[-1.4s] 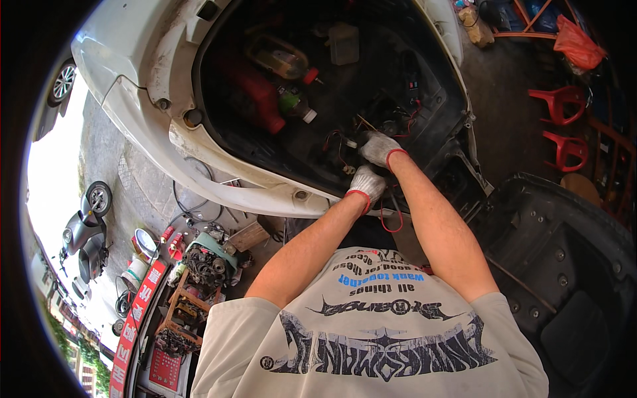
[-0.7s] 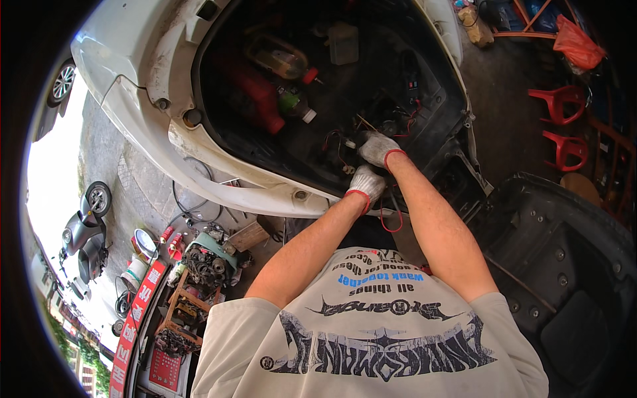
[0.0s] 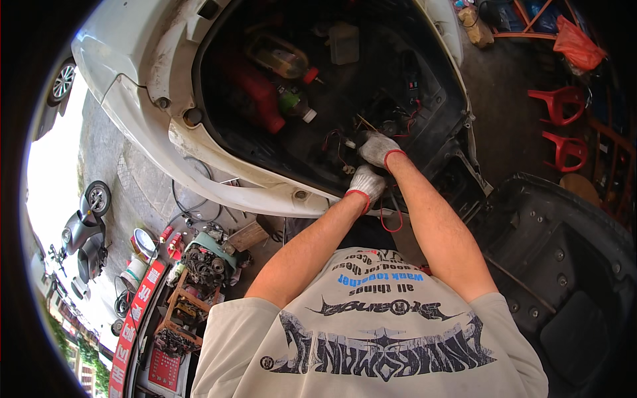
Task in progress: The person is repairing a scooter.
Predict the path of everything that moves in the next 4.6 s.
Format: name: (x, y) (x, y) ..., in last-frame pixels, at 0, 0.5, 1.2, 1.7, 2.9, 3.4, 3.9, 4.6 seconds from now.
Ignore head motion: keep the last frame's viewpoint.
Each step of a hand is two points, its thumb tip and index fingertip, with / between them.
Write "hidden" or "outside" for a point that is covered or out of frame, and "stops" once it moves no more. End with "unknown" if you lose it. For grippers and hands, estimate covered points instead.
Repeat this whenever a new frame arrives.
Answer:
black rubber hose: (392, 196) (392, 196) (392, 196) (394, 196) (357, 264) (384, 174) (401, 191) (394, 194)
red-tipped test probe with red lead: (381, 202) (381, 202) (382, 201) (383, 201) (384, 207) (382, 201) (391, 195) (391, 193)
right hand: (362, 147)/(360, 138) (362, 146)/(360, 138) (356, 146)/(354, 136) (358, 146)/(354, 134) (407, 218)/(401, 190) (415, 179)/(411, 165) (408, 201)/(413, 192) (399, 202)/(401, 196)

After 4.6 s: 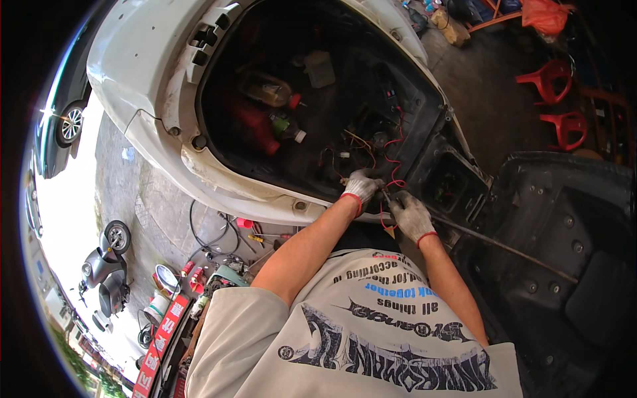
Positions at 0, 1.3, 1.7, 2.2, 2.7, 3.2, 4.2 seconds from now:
red-tipped test probe with red lead: (387, 197) (387, 197) (387, 196) (386, 192) (394, 191) (424, 178) (376, 187)
left hand: (384, 182)/(383, 173) (383, 181)/(382, 173) (383, 180)/(383, 173) (375, 175)/(380, 172) (377, 176)/(382, 173) (359, 157)/(356, 154) (353, 180)/(355, 171)
right hand: (394, 203)/(397, 197) (393, 203)/(396, 197) (391, 205)/(395, 196) (394, 204)/(397, 196) (402, 202)/(405, 196) (424, 191)/(426, 189) (375, 194)/(374, 185)

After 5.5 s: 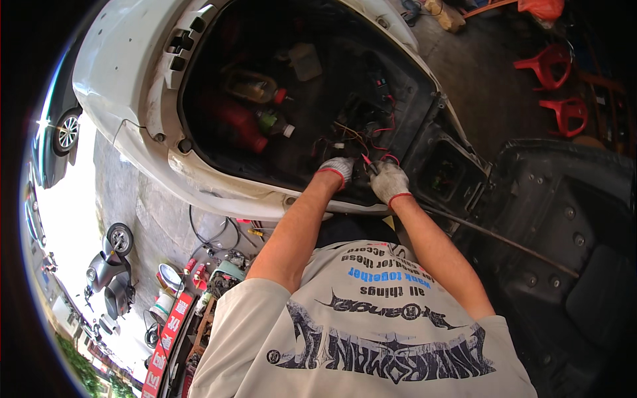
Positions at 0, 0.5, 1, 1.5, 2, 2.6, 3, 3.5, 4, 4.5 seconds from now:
red-tipped test probe with red lead: (370, 164) (360, 169) (356, 169) (358, 168) (377, 158) (386, 162) (389, 165) (400, 159) (391, 165) (391, 173)
left hand: (346, 171)/(349, 164) (347, 172)/(347, 173) (345, 182)/(346, 179) (346, 180)/(348, 176) (346, 181)/(349, 176) (361, 170)/(357, 157) (373, 171)/(371, 165) (371, 166)/(370, 161) (374, 169)/(373, 163) (376, 172)/(373, 163)
right hand: (369, 171)/(374, 168) (356, 177)/(366, 172) (354, 180)/(364, 175) (354, 180)/(362, 177) (368, 167)/(371, 169) (376, 173)/(378, 171) (377, 174)/(379, 174) (396, 164)/(389, 166) (400, 172)/(398, 162) (399, 173)/(400, 169)

